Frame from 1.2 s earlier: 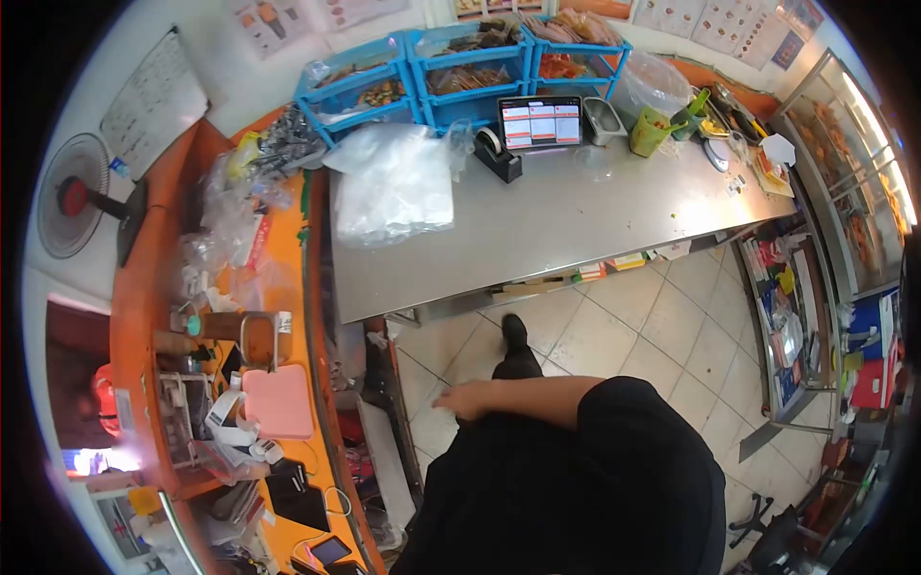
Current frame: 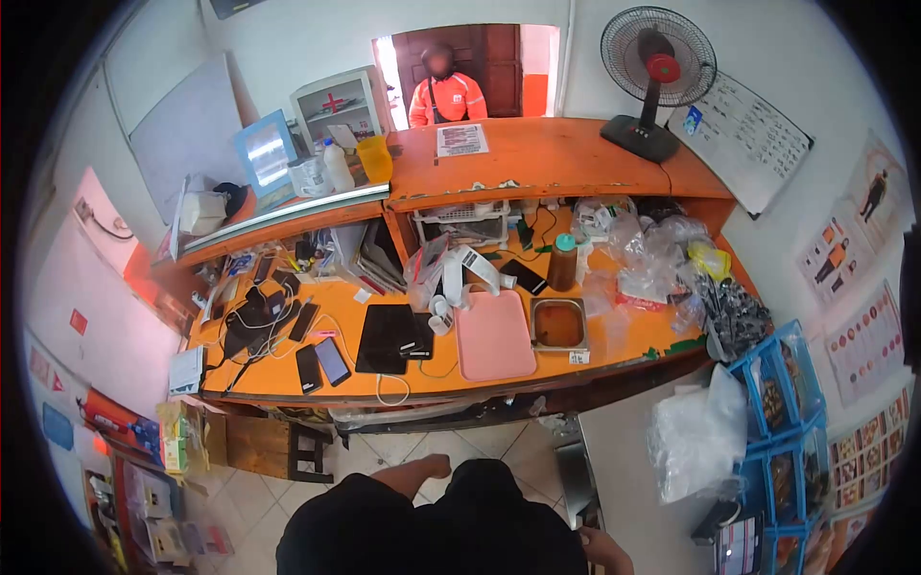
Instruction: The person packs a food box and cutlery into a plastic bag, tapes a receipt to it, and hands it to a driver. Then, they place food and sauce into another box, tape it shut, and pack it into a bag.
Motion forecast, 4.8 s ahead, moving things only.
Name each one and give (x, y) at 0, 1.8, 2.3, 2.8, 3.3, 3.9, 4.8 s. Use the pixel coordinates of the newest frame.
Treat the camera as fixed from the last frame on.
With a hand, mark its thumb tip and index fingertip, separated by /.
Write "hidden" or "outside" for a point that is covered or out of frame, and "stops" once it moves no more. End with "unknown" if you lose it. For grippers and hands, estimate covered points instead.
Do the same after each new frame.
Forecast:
left hand: (447, 465)/(442, 464) (450, 398)/(448, 398) (509, 430)/(510, 427) (549, 506)/(544, 506) outside unknown
right hand: (575, 538)/(573, 532) (578, 473)/(575, 470) (587, 535)/(586, 531) outside unknown

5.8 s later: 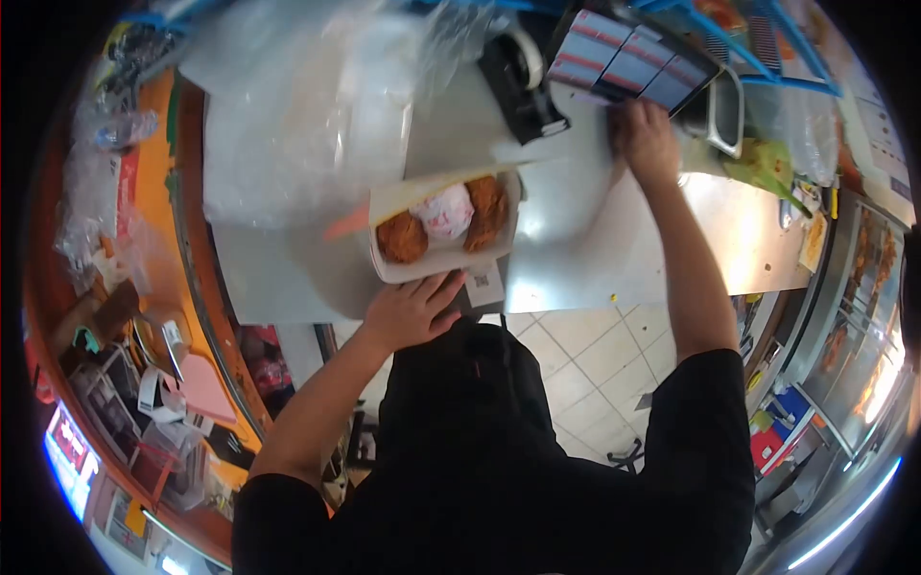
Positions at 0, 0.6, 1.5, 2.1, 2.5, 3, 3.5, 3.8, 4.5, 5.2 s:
white paper receipt: (484, 282) (476, 278) (476, 278) (473, 264) (476, 279) (488, 290) stops
purple pen: (599, 99) (628, 171) (517, 279) (506, 292) (581, 274) hidden hidden hidden hidden (615, 105)
left hand: (454, 310)/(461, 272) (445, 307)/(462, 278) (449, 310)/(461, 277) (448, 309)/(458, 278) (449, 312)/(457, 279) (393, 328)/(386, 317) (211, 243)/(204, 246) (223, 188)/(227, 189) (385, 147)/(403, 142) (423, 218)/(411, 190)
right hand: (623, 114)/(626, 102) (621, 195)/(627, 193) (487, 275)/(491, 269) (479, 275)/(485, 273) (563, 259)/(570, 246) unknown

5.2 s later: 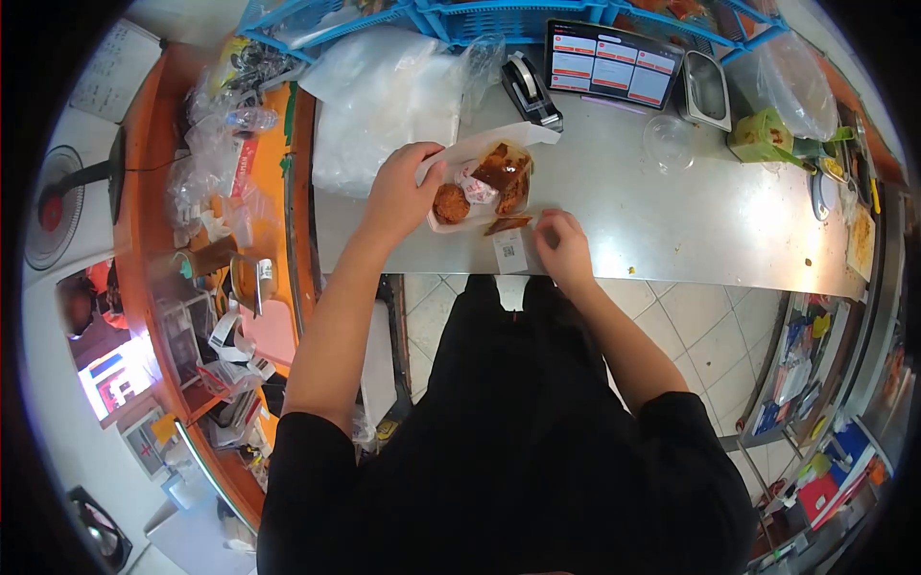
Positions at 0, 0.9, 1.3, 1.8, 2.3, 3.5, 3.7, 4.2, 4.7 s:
white and yellow food box: (482, 184) (503, 191) (510, 196) (497, 201) (496, 195) (491, 211) (491, 208) (492, 208) (495, 215)
left hand: (441, 158)/(437, 146) (411, 198)/(402, 189) (445, 205)/(445, 206) (467, 211)/(453, 185) (468, 195)/(450, 178) (480, 242)/(486, 202) (478, 237)/(484, 200) (467, 233)/(484, 202) (480, 242)/(482, 202)
right hand: (534, 230)/(541, 212) (535, 160)/(535, 157) (544, 176)/(549, 169) (521, 211)/(524, 192) (524, 173)/(540, 151) (508, 236)/(499, 183) (511, 239)/(491, 191) (524, 223)/(491, 196) (508, 237)/(511, 193)

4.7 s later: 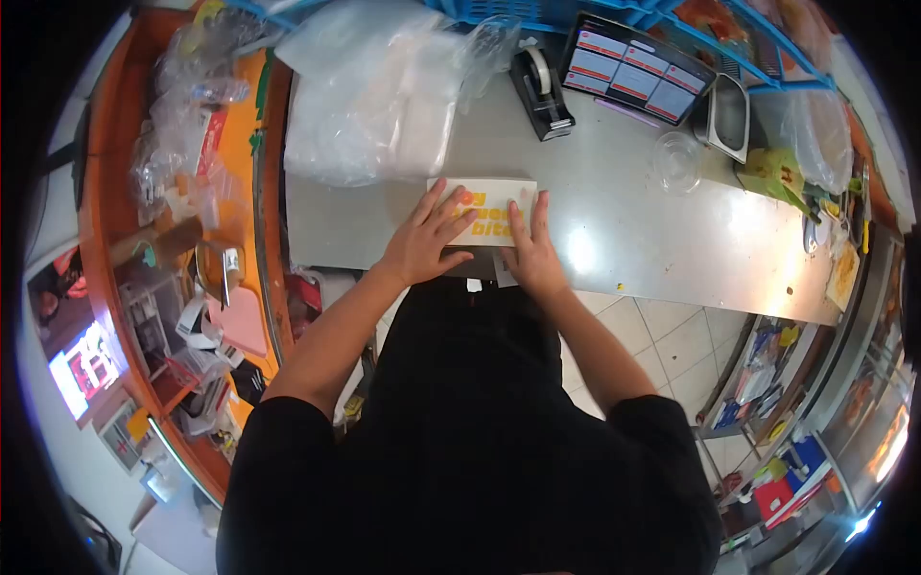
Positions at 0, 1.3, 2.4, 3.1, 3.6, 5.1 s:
white and yellow food box: (482, 211) (482, 208) (489, 200) (463, 212) (500, 216) (505, 195)
white paper receipt: (505, 270) (505, 270) (505, 270) (525, 231) (516, 178) (502, 201)
left hand: (469, 250)/(476, 208) (475, 241)/(468, 206) (473, 238)/(469, 201) (444, 257)/(443, 223) (507, 245)/(494, 220) (502, 221)/(497, 182)
right hand: (498, 244)/(508, 200) (566, 170)/(558, 183) (514, 241)/(502, 232) (535, 251)/(551, 242) (529, 203)/(532, 198) (561, 140)/(560, 153)

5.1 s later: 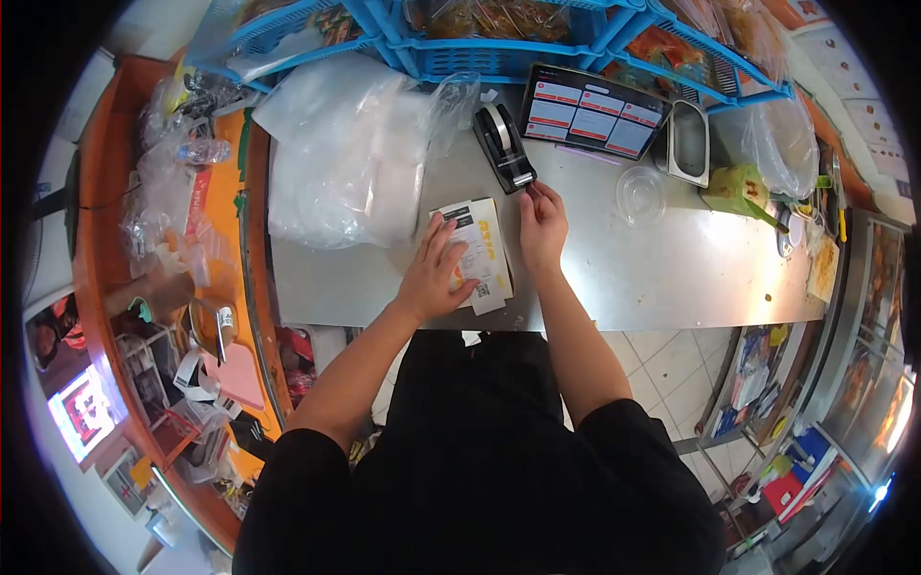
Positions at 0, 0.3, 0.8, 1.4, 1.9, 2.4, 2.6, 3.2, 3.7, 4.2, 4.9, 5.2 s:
clear plastic bag: hidden hidden hidden hidden hidden hidden (294, 136) (312, 117) (237, 98) (200, 261) (533, 359) (562, 387)
strip of clear tape: (528, 185) (530, 184) (522, 223) (450, 272) (461, 258) hidden hidden hidden hidden hidden hidden hidden
left hand: (474, 276)/(466, 242) (473, 278)/(462, 244) (468, 280)/(453, 236) (468, 284)/(439, 224) (467, 285)/(437, 224) (470, 280)/(445, 219) (352, 178)/(340, 153) (307, 112)/(307, 115) (268, 90)/(270, 90) (207, 265)/(216, 245) (497, 377)/(490, 361) (530, 376)/(545, 368)
right hand: (523, 194)/(524, 206) (524, 184)/(524, 193) (526, 206)/(523, 224) (447, 271)/(452, 277) (453, 258)/(481, 248) (509, 266)/(516, 241) (599, 250)/(595, 265) (340, 118)/(347, 107) (315, 142)/(342, 73) (232, 239)/(213, 188) (540, 327)/(507, 322) (606, 414)/(665, 363)

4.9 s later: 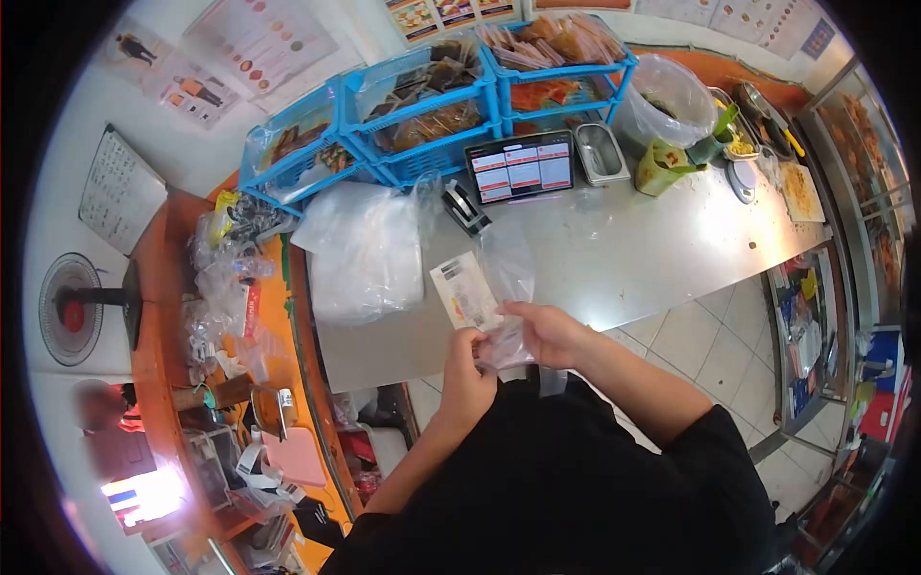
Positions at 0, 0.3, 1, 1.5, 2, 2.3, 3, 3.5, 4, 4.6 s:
clear plastic bag: (508, 319) (549, 347) (538, 346) (541, 361) (535, 329) (556, 343) (548, 363) (458, 362) (379, 336) (379, 372)
left hand: (494, 351)/(481, 335) (525, 351)/(534, 341) (537, 350)/(520, 337) (528, 346)/(520, 337) (549, 343)/(545, 336) (546, 323)/(552, 325) (537, 359)/(531, 362) (426, 346)/(429, 346) (332, 348)/(335, 346) (341, 359)/(345, 355)
right hand: (509, 300)/(491, 311) (588, 347)/(607, 281) (570, 325)/(560, 282) (540, 327)/(530, 317) (556, 313)/(549, 302) (570, 308)/(587, 309) (565, 345)/(574, 357) (496, 366)/(494, 339) (432, 303)/(434, 289) (419, 350)/(438, 337)

